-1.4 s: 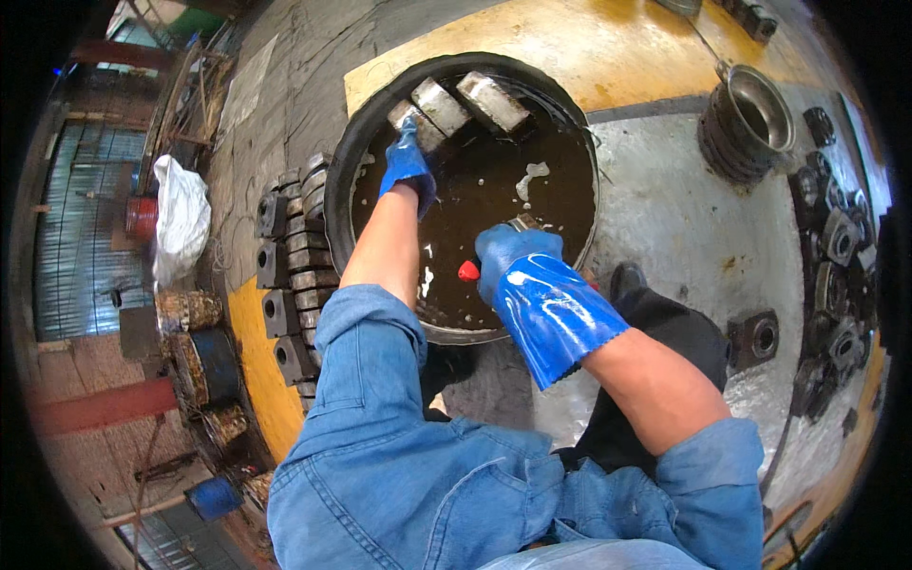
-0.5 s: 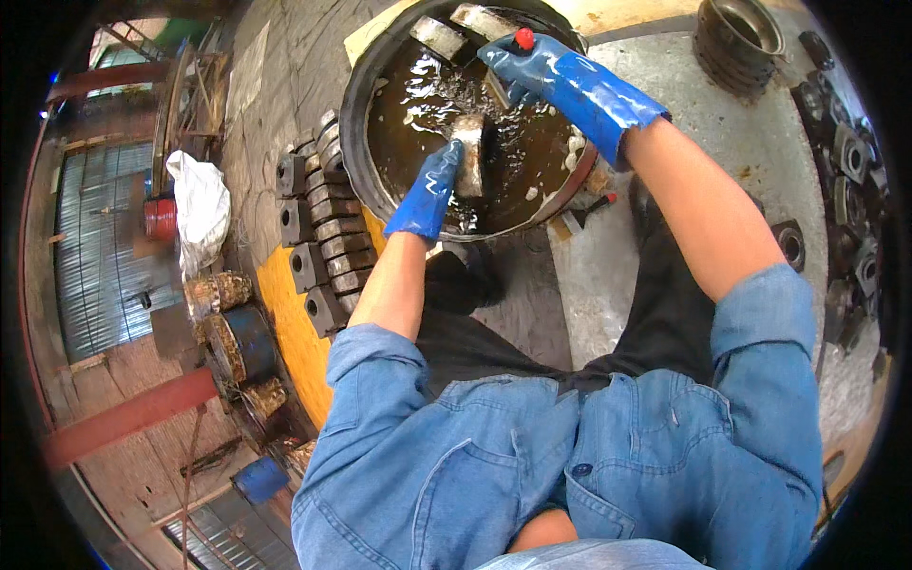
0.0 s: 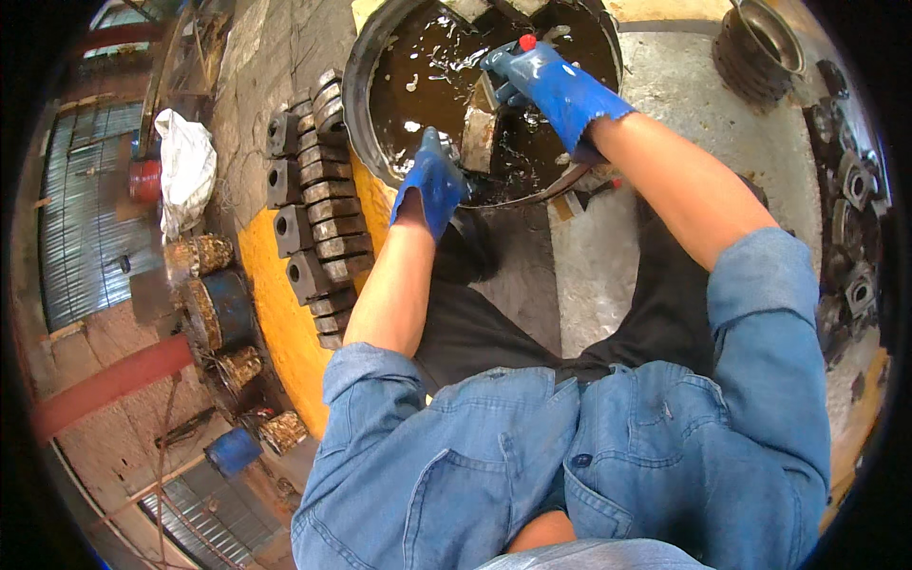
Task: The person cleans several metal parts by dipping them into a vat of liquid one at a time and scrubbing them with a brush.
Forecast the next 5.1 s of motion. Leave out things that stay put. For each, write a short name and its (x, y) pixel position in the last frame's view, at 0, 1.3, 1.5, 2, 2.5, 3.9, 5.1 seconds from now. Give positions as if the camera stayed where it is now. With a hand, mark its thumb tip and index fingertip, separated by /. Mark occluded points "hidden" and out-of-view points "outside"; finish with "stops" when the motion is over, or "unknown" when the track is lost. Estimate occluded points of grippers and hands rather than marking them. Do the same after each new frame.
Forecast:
metal bearing housing block: (479, 140) (461, 110) (457, 110) (455, 111) (444, 121) (441, 143) (463, 118)
brush with red-tipped black handle: (502, 74) (491, 111) (481, 139) (474, 112) (460, 115) (462, 104) (493, 96)
left hand: (423, 136)/(459, 132) (463, 123)/(459, 108) (446, 109)/(454, 108) (428, 106)/(445, 106) (418, 120)/(427, 124) (414, 131)/(418, 133) (431, 104)/(447, 115)
right hand: (483, 61)/(491, 70) (484, 127)/(480, 120) (489, 158)/(467, 150) (467, 130)/(466, 120) (454, 98)/(447, 99) (466, 86)/(452, 92) (481, 115)/(489, 113)

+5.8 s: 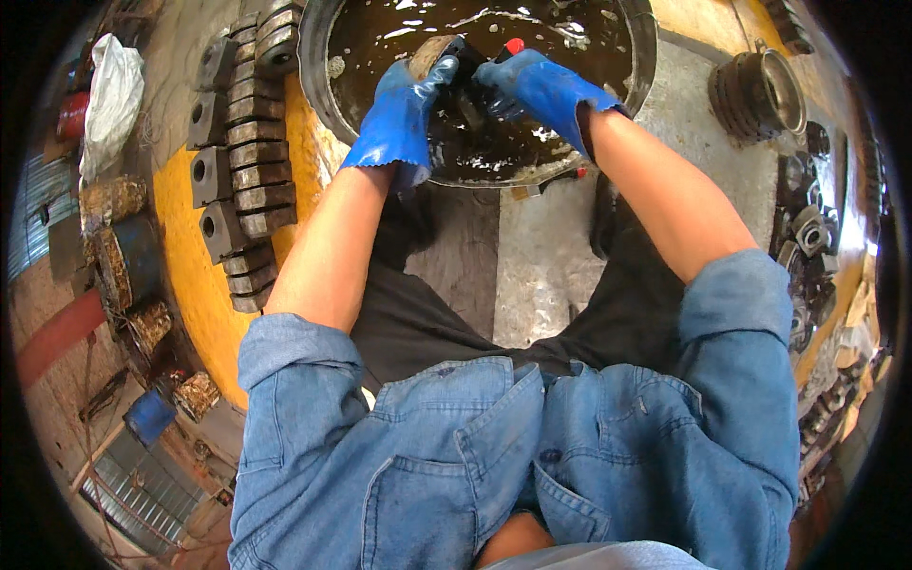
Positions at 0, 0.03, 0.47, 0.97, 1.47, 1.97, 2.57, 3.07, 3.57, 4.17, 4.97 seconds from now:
metal bearing housing block: (450, 77) (454, 75) (433, 79) (427, 79) (421, 56) (455, 38) (465, 51) (474, 62) (422, 65) (414, 67) (421, 72)
brush with red-tipped black handle: (493, 68) (496, 67) (547, 50) (547, 49) (486, 31) (546, 24) (597, 15) (549, 29) (467, 35) (452, 39) (457, 92)
left hand: (441, 64)/(440, 70) (445, 64)/(441, 69) (421, 78)/(424, 69) (378, 108)/(382, 75) (388, 53)/(388, 43) (474, 54)/(447, 3) (469, 70)/(469, 17) (474, 92)/(449, 22) (440, 91)/(402, 30) (439, 91)/(396, 28) (429, 94)/(396, 31)
right hand: (475, 76)/(485, 92) (479, 72)/(489, 84) (533, 42)/(544, 46) (537, 38)/(545, 43) (473, 28)/(482, 31) (547, 9)/(555, 23) (602, 5)/(601, 18) (545, 11)/(552, 31) (452, 30)/(451, 23) (444, 37)/(438, 26) (464, 86)/(452, 66)

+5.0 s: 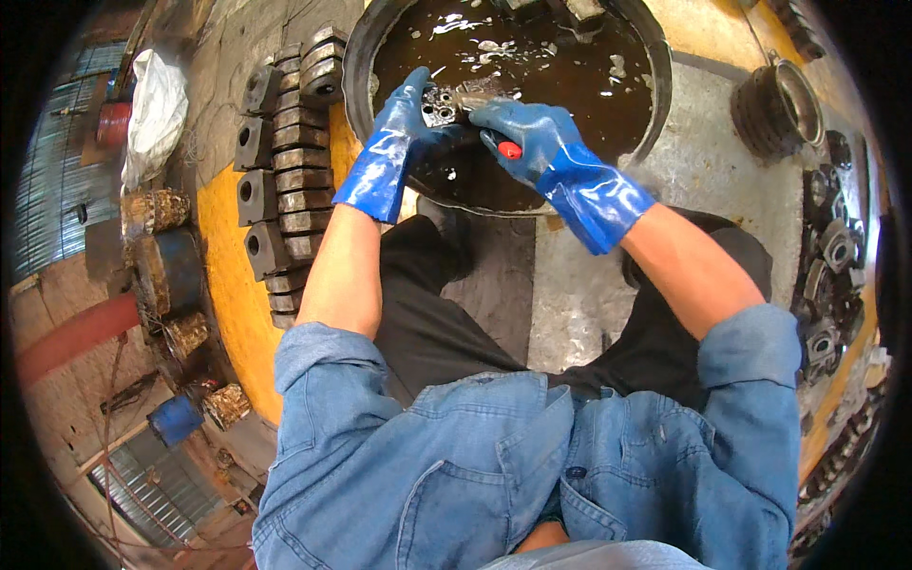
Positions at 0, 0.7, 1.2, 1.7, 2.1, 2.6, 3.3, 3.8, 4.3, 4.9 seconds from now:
brush with red-tipped black handle: (489, 128) (498, 109) (557, 95) (499, 108) (509, 60) (483, 60) (525, 106) (533, 85) (482, 69) (478, 73)
left hand: (464, 130)/(431, 69) (460, 127)/(425, 69) (455, 131)/(426, 74) (447, 133)/(418, 78) (445, 138)/(415, 78) (454, 134)/(426, 71) (452, 131)/(424, 72) (454, 133)/(430, 72) (463, 131)/(433, 66) (469, 125)/(437, 60)
right hand: (494, 122)/(483, 104) (501, 110)/(493, 94) (547, 98)/(548, 90) (499, 114)/(487, 99) (498, 63)/(496, 57) (472, 46)/(492, 63) (518, 92)/(528, 101) (519, 58)/(544, 76) (469, 38)/(497, 49) (460, 58)/(471, 56)

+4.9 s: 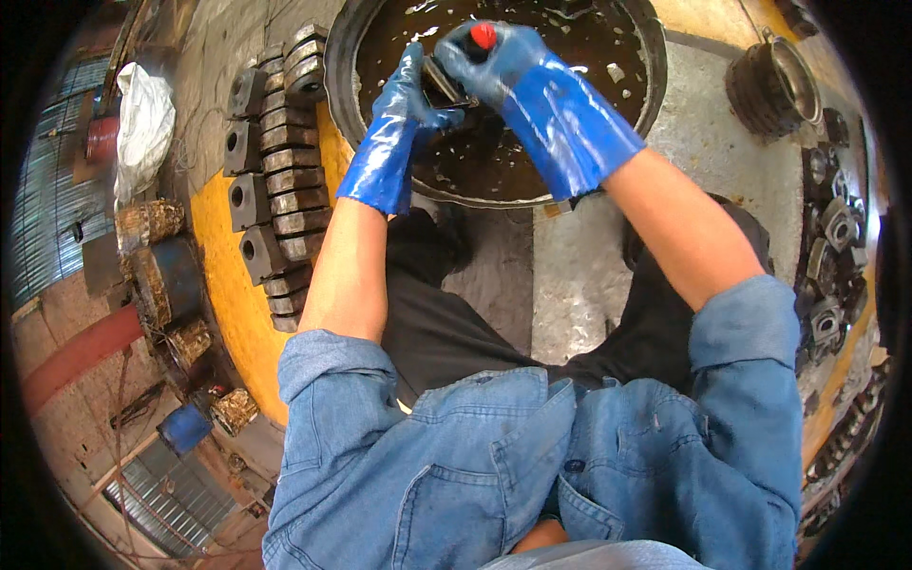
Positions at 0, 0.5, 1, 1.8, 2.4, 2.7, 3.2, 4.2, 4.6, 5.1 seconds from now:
metal bearing housing block: (450, 103) (433, 96) (431, 89) (450, 90) (442, 95) (452, 92) (449, 96) (464, 90) stops
brush with red-tipped black handle: (456, 63) (451, 80) (457, 91) (520, 76) (485, 62) (497, 56) (467, 57) (486, 54) (531, 84) hidden
right hand: (435, 49)/(447, 46) (440, 85)/(436, 70) (444, 103)/(435, 85) (513, 80)/(513, 68) (475, 51)/(483, 49) (481, 44)/(487, 40) (476, 40)/(484, 42) (479, 36)/(501, 54) (527, 64)/(535, 79) (503, 74)/(518, 48)

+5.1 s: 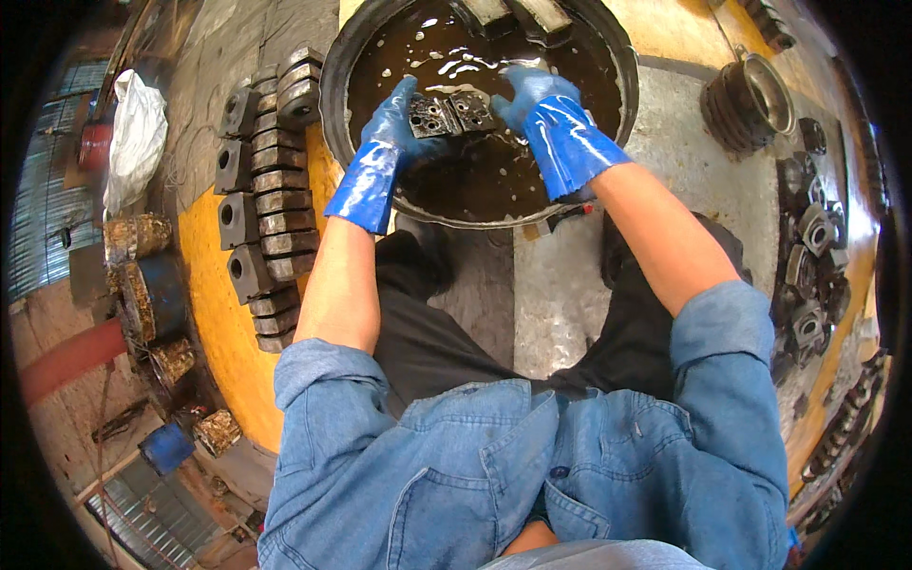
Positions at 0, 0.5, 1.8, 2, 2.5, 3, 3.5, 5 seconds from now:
metal bearing housing block: (452, 115) (476, 119) (486, 121) (490, 132) (503, 143) (481, 102) (454, 68) (459, 125)
left hand: (446, 142)/(416, 80) (482, 115)/(458, 66) (433, 148)/(433, 127) (432, 158)/(432, 137) (458, 171)/(463, 151) (446, 123)/(445, 120) (409, 76)/(359, 69) (431, 110)/(410, 104)
right hand: (496, 100)/(510, 76) (455, 80)/(461, 78) (507, 71)/(511, 83) (508, 78)/(508, 94) (523, 85)/(515, 97) (530, 81)/(513, 90) (524, 68)/(497, 75) (504, 118)/(485, 130)

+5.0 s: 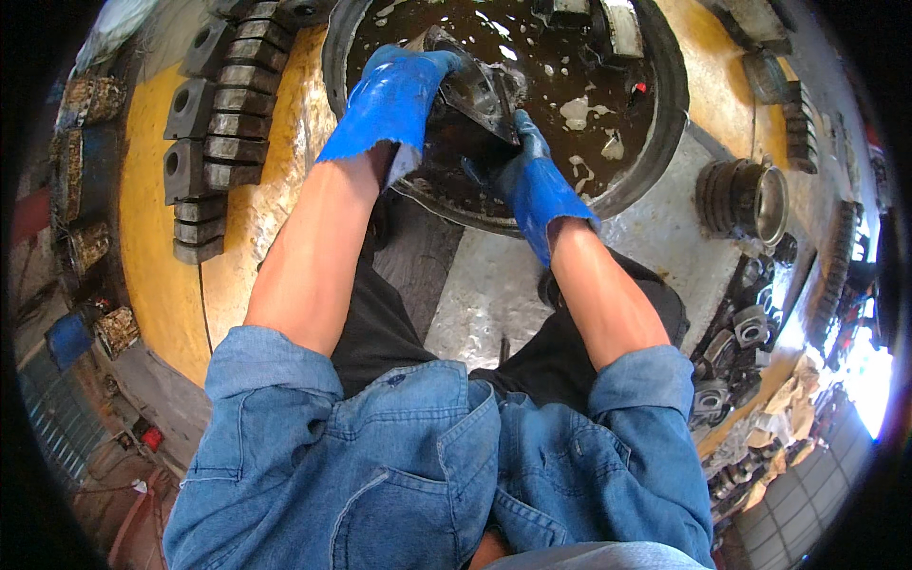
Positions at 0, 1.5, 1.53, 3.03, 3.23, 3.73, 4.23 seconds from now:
brush with red-tipped black handle: (636, 97) (636, 97) (636, 97) (553, 78) (533, 90) (523, 93) (517, 98)
left hand: (453, 75)/(429, 57) (481, 79)/(451, 39) (483, 79)/(455, 38) (469, 82)/(459, 41) (478, 82)/(462, 43) stops
right hand: (517, 111)/(490, 113) (608, 84)/(620, 98) (611, 84)/(621, 99) (533, 64)/(527, 62) (510, 84)/(511, 83) (498, 95)/(507, 97) (490, 97)/(494, 91)

